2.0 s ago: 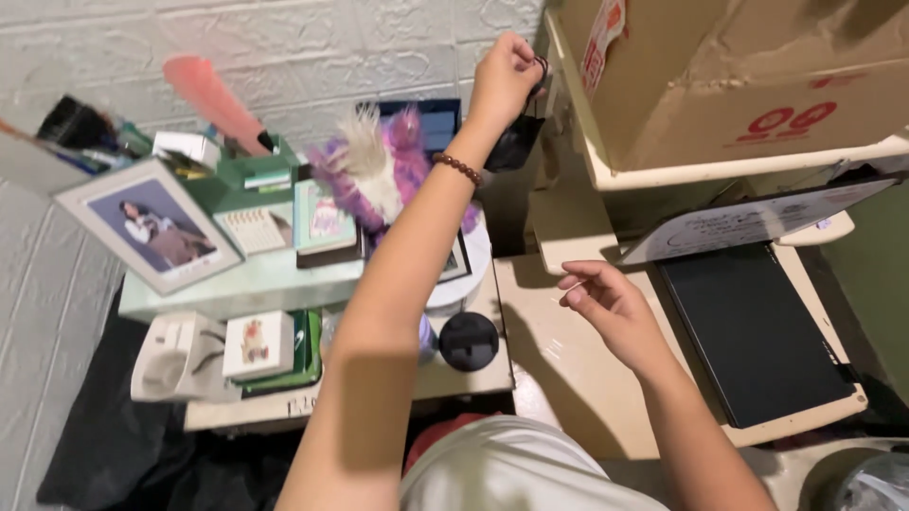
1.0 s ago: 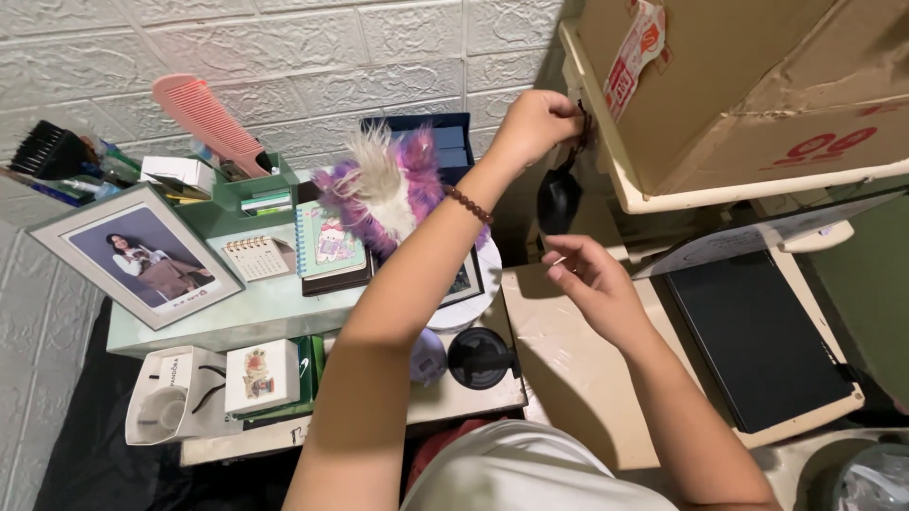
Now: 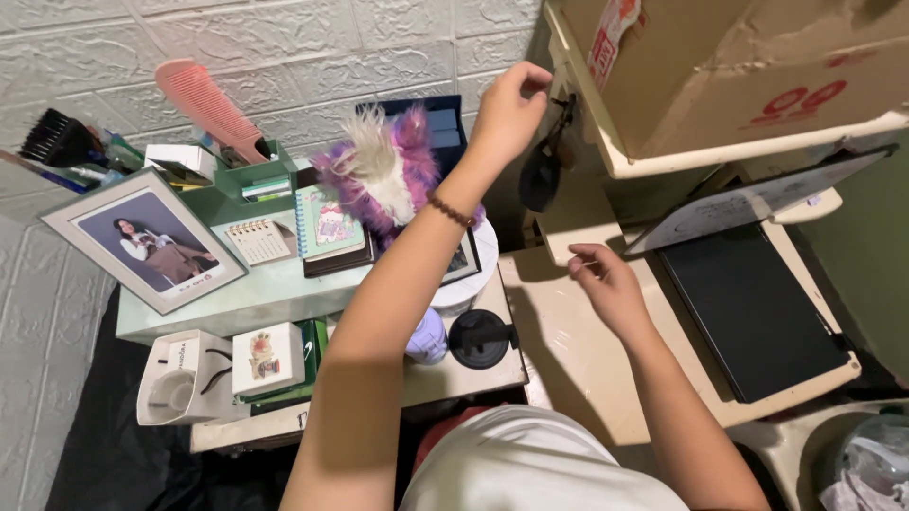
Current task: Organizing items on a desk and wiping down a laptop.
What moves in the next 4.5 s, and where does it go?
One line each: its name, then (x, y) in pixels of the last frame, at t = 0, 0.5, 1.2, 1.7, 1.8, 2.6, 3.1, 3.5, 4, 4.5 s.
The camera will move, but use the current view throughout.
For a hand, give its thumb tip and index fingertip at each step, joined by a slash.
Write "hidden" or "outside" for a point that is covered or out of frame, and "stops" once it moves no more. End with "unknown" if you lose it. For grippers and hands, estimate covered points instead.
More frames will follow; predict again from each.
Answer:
small black drawstring pouch: (540, 177) (552, 175) (511, 180) (511, 207) (511, 207) (511, 207) (511, 207) (511, 207) (511, 207) hidden
black laptop: (750, 311) (750, 311) (750, 311) (750, 311) (771, 334) (734, 315) (704, 335) (670, 344) (646, 343) (654, 364)
left hand: (541, 95)/(545, 79) (552, 195)/(538, 156) (519, 214)/(489, 174) (633, 434)/(624, 415) (651, 439)/(641, 419) (722, 343)/(690, 326) (646, 324)/(633, 304) (586, 335)/(567, 323) (570, 377)/(559, 366) (562, 382)/(541, 370)
right hand: (571, 269)/(568, 251) (614, 307)/(607, 306) (679, 383)/(672, 378) (793, 396)/(784, 409) (806, 390)/(800, 397) (793, 307)/(796, 313) (728, 404)/(721, 397) (714, 369)/(700, 383) (715, 313)/(709, 312) (704, 391)/(706, 359)

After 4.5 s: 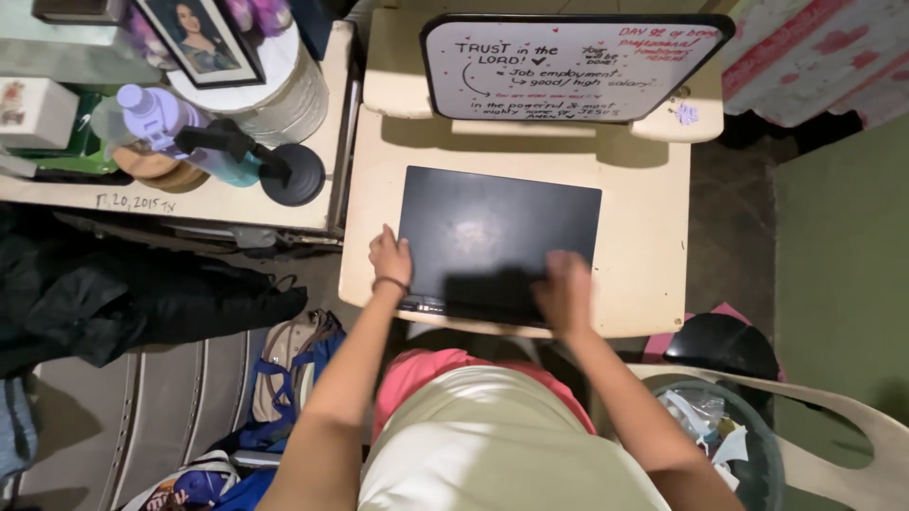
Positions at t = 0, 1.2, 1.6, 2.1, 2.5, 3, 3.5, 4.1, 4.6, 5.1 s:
black laptop: (497, 246) (513, 256) (510, 235) (503, 234) (503, 217) (515, 221) (515, 196) stops
pale pink wiping cloth: (665, 486) (665, 486) (665, 486) (665, 486) (665, 486) (665, 486) (665, 486) (665, 486) (626, 471) outside
left hand: (407, 239)/(393, 221) (469, 340)/(476, 306) (467, 344)/(475, 309) (449, 307)/(453, 283) (409, 255)/(413, 242) (431, 259)/(422, 244) (502, 343)/(512, 341) (561, 388)/(583, 371) (537, 400)/(554, 383) (577, 418)/(592, 402)
right hand: (537, 288)/(551, 255) (523, 297)/(490, 266) (550, 139)/(550, 133) (577, 159)/(576, 144) (595, 253)/(597, 250) (600, 274)/(601, 269) (532, 366)/(542, 363) (603, 471)/(599, 454) (618, 490)/(620, 491) outside/(572, 498)

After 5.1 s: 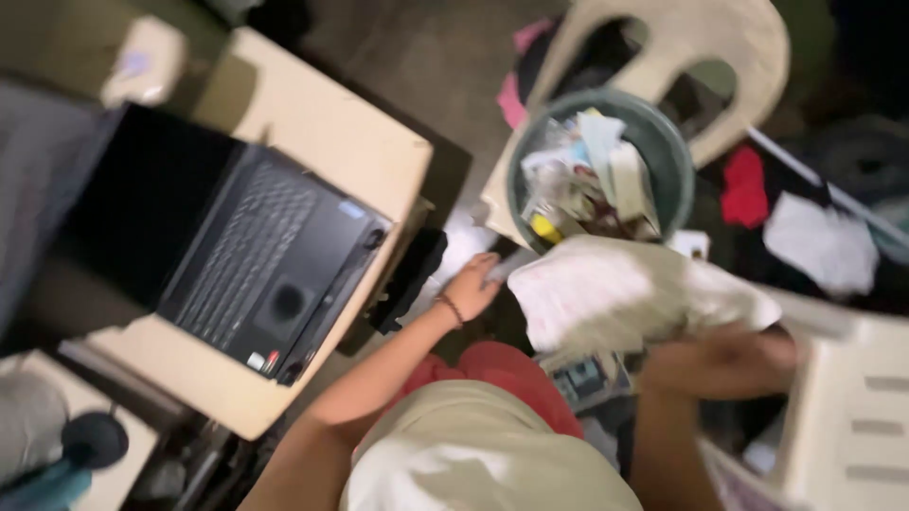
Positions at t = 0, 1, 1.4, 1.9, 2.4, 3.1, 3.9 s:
black laptop: (234, 253) (234, 253) (234, 253) (272, 236) (257, 234) (224, 243) (236, 220)
pale pink wiping cloth: (625, 295) (384, 302) (407, 317) (305, 217) (285, 203) (257, 209) (156, 242)
left hand: (499, 283)/(497, 258) (440, 338)/(438, 319) (307, 361)/(311, 348) (252, 339)/(245, 328) (238, 345)/(246, 322) (42, 355)/(35, 334) outside/(40, 275)
right hand: (588, 333)/(580, 318) (444, 326)/(433, 330) (453, 286)/(454, 272) (296, 268)/(283, 230) (277, 215)/(262, 193) (233, 187)/(236, 182) (115, 266)/(115, 239)

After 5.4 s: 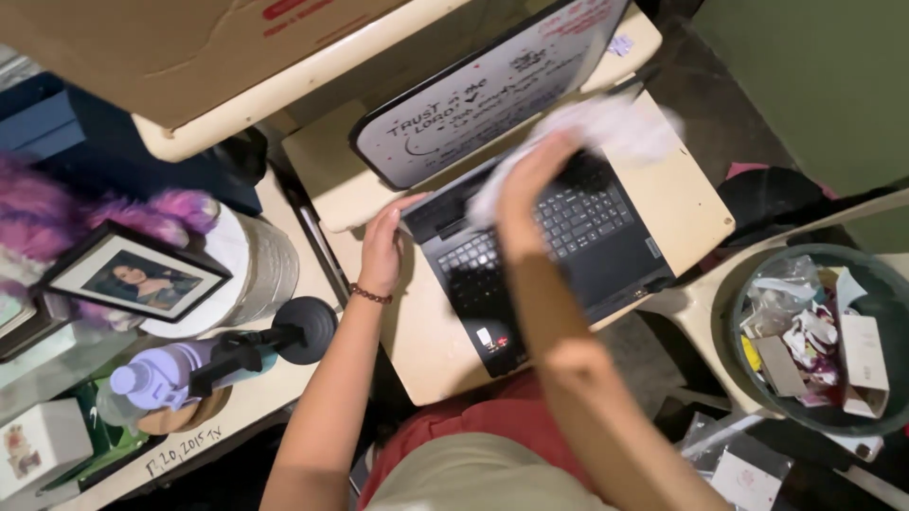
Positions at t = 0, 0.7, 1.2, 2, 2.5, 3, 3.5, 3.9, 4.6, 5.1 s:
black laptop: (537, 234) (539, 236) (539, 249) (539, 257) (546, 253) (554, 270) (567, 272) (560, 265) stops
pale pink wiping cloth: (596, 139) (423, 240) (750, 181) (636, 224) (483, 238) (685, 222) (735, 331) (709, 313) (550, 316) (506, 317)
left hand: (397, 209)/(423, 200) (397, 219)/(427, 205) (402, 234)/(432, 215) (399, 240)/(429, 221) (405, 246)/(431, 227) (463, 342)/(471, 306) (502, 375)/(518, 347) (501, 375)/(522, 351) (523, 320)/(528, 290) (445, 317)/(459, 306)
right hand: (547, 147)/(572, 137) (422, 245)/(416, 224) (709, 201)/(740, 190) (596, 230)/(603, 209) (483, 263)/(473, 248) (706, 237)/(710, 206) (777, 334)/(792, 314) (747, 309)/(752, 285) (597, 277)/(571, 261) (611, 280)/(583, 272)

